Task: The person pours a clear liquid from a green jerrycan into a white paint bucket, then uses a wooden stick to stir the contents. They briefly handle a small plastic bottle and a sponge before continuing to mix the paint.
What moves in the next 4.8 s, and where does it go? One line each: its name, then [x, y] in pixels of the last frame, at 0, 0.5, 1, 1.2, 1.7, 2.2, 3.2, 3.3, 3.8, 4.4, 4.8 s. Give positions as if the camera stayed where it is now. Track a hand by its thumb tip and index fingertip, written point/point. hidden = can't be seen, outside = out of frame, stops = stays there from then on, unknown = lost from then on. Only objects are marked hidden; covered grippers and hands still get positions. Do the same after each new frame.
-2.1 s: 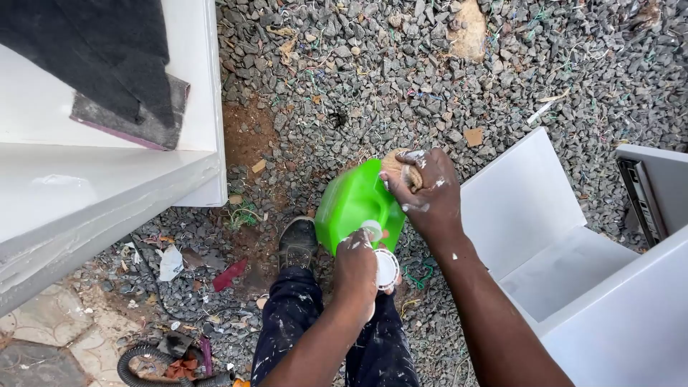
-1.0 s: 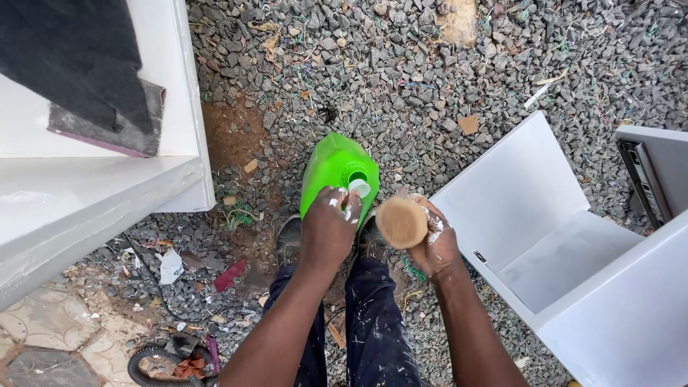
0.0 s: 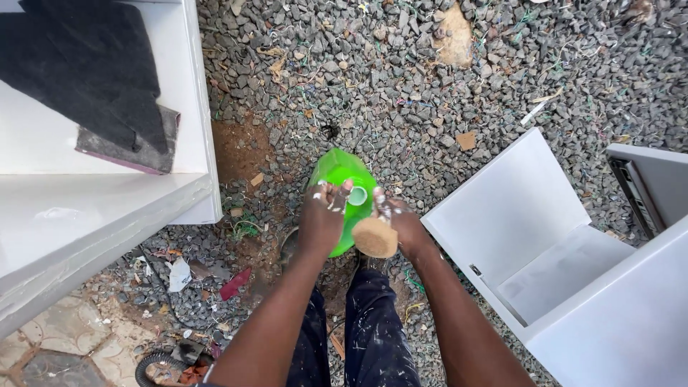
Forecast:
green plastic jerrycan: [342, 191] [342, 191] [346, 197] [377, 182] [479, 25] outside outside stops
white screw cap: [339, 215] [349, 207] [359, 198] [388, 151] [471, 1] hidden outside hidden hidden hidden hidden
tan cloth-wrapped sponge pad: [374, 238] [424, 215] [418, 187] [447, 184] [472, 36] outside outside outside outside outside outside
left hand: [351, 183]/[341, 201] [380, 190]/[391, 181] [355, 207]/[345, 228] [386, 177]/[396, 208] [486, 84]/[502, 51] unknown
right hand: [380, 204]/[374, 219] [438, 194]/[424, 207] [428, 200]/[412, 203] [453, 209]/[433, 195] [530, 57]/[533, 45] unknown

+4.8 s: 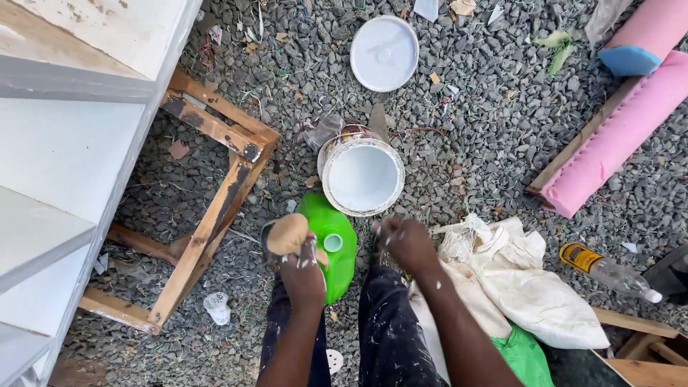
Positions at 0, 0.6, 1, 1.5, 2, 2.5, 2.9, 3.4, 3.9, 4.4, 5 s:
green plastic jerrycan: [329, 247] [320, 240] [314, 226] [331, 251] [346, 269] [352, 275] [353, 278] [359, 271] [432, 242] [442, 178] [441, 182]
small translucent inner plug: [333, 243] [326, 231] [320, 220] [313, 207] [324, 223] [324, 225] [325, 221] [341, 222] [408, 211] [441, 213] [340, 174]
tan cloth-wrapped sponge pad: [287, 234] [324, 233] [336, 225] [289, 194] [302, 212] [303, 215] [302, 212] [315, 212] [380, 200] [422, 198] [319, 161]
left hand: [310, 232]/[325, 250] [320, 253]/[310, 240] [330, 248]/[323, 247] [301, 211]/[305, 226] [318, 228]/[319, 239] [321, 229]/[321, 239] [322, 224]/[322, 231] [338, 226]/[339, 237] [405, 208]/[404, 227] [440, 213]/[435, 218] [340, 180]/[326, 172]
right hand: [378, 232]/[375, 240] [323, 277]/[329, 268] [320, 283]/[330, 261] [331, 256]/[346, 244] [358, 241]/[357, 250] [371, 235]/[371, 243] [368, 241]/[366, 251] [369, 256]/[373, 261] [440, 265]/[457, 247] [461, 212]/[472, 187] [412, 218]/[412, 199]

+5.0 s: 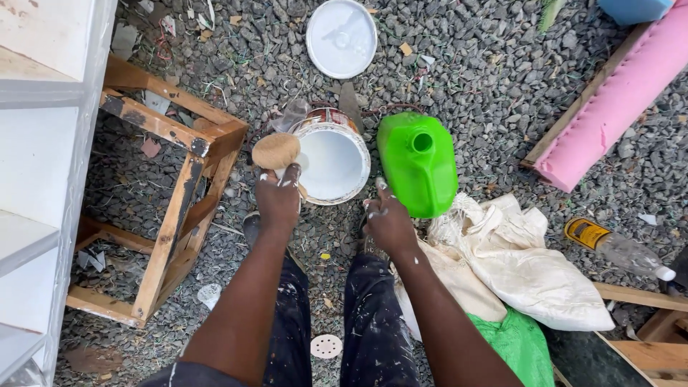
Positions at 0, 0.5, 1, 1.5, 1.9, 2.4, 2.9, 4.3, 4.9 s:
small translucent inner plug: [301, 163] [294, 178] [268, 206] [280, 211] [279, 205] [268, 227] [267, 220] [252, 223] [269, 229]
tan cloth-wrapped sponge pad: [276, 152] [273, 160] [245, 187] [259, 189] [258, 184] [247, 207] [245, 200] [229, 203] [249, 208]
white paint bucket: [328, 160] [324, 184] [305, 200] [314, 212] [310, 206] [304, 226] [300, 217] [284, 218] [297, 229]
left hand: [299, 170]/[287, 163] [286, 180]/[285, 193] [260, 209]/[262, 220] [268, 213]/[269, 224] [245, 232]/[259, 213] [255, 227]/[265, 240] [258, 222]/[262, 231] [241, 222]/[245, 233] [265, 229]/[266, 242]
right hand: [373, 206]/[378, 185] [351, 204]/[362, 199] [336, 210]/[347, 218] [330, 216]/[324, 259] [342, 218]/[335, 233] [342, 233]/[339, 248] [334, 222]/[330, 236] [323, 220]/[316, 252] [333, 233]/[327, 272]

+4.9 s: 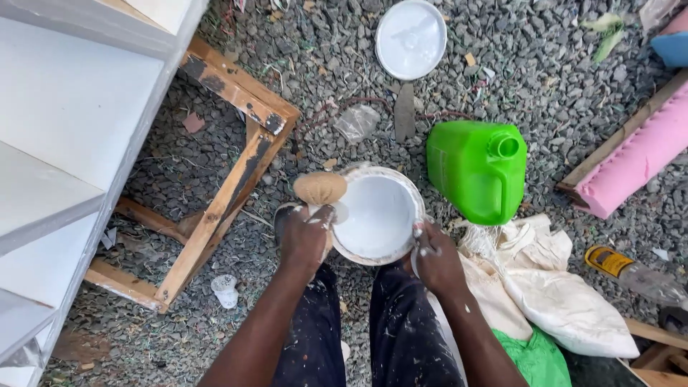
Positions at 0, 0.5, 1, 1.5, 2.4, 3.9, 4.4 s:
white screw cap: hidden hidden hidden hidden hidden [411, 220] [378, 245]
small translucent inner plug: [339, 213] [340, 221] [355, 219] [339, 219] [338, 213] [336, 184] [376, 204]
tan cloth-wrapped sponge pad: [319, 188] [320, 198] [336, 193] [319, 195] [319, 190] [306, 177] [350, 195]
white paint bucket: [375, 215] [378, 222] [390, 222] [379, 218] [379, 207] [370, 160] [370, 160]
left hand: [337, 212]/[330, 227] [312, 211]/[325, 219] [346, 216]/[335, 223] [313, 205]/[323, 220] [324, 206]/[324, 217] [335, 182]/[335, 191] [371, 206]/[369, 217]
right hand: [416, 223]/[403, 263] [423, 232]/[407, 262] [430, 234]/[414, 258] [424, 235]/[405, 259] [425, 216]/[409, 250] [418, 207]/[410, 189] [459, 208]/[497, 186]

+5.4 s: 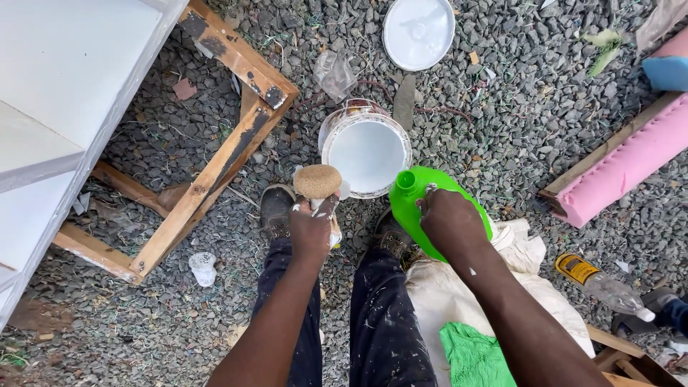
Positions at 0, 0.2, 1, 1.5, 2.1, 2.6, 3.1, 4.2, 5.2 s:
green plastic jerrycan: [435, 210] [430, 218] [429, 230] [432, 231] [431, 222] [456, 165] stops
white screw cap: [334, 236] [331, 241] [334, 245] [338, 244] [353, 245] [396, 226] [438, 208] [458, 208] [472, 157]
small translucent inner plug: [342, 190] [338, 196] [344, 201] [348, 200] [368, 198] [456, 189] [468, 172] [486, 161] hidden
tan cloth-wrapped sponge pad: [317, 182] [313, 188] [320, 193] [324, 191] [341, 189] [438, 171] [451, 149] [418, 154] [315, 167]
left hand: [337, 196]/[322, 192] [333, 198]/[318, 192] [339, 208]/[326, 200] [342, 206]/[331, 202] [362, 201]/[350, 197] [442, 192]/[428, 178] [461, 167]/[445, 166] [464, 149]/[444, 173] [341, 168]/[345, 189]
right hand: [424, 205]/[426, 207] [418, 206]/[424, 210] [408, 205]/[415, 211] [409, 208]/[415, 216] [418, 213]/[423, 217] [475, 191]/[477, 194] [485, 164]/[477, 195] [452, 214]/[466, 192] [467, 150]/[482, 176]

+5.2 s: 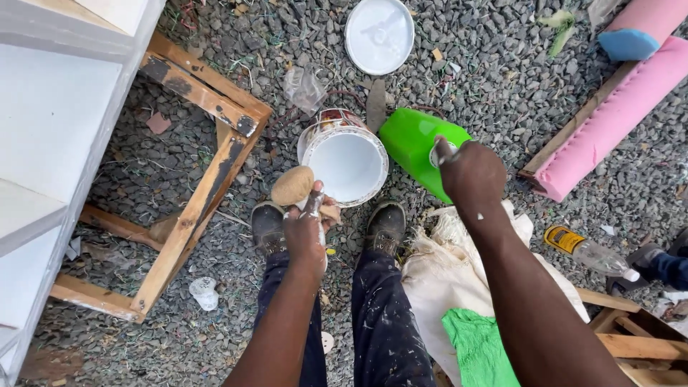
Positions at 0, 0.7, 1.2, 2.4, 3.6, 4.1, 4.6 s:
tan cloth-wrapped sponge pad: [292, 186] [252, 198] [242, 189] [194, 348] hidden hidden hidden
white paint bucket: [344, 162] [343, 164] [356, 153] [365, 362] hidden hidden hidden
left hand: [317, 184]/[325, 202] [274, 206]/[274, 208] [268, 200]/[266, 206] [241, 369]/[261, 351] unknown
right hand: [435, 150]/[454, 171] [332, 207]/[331, 197] [348, 205]/[355, 191] outside/[431, 345] unknown

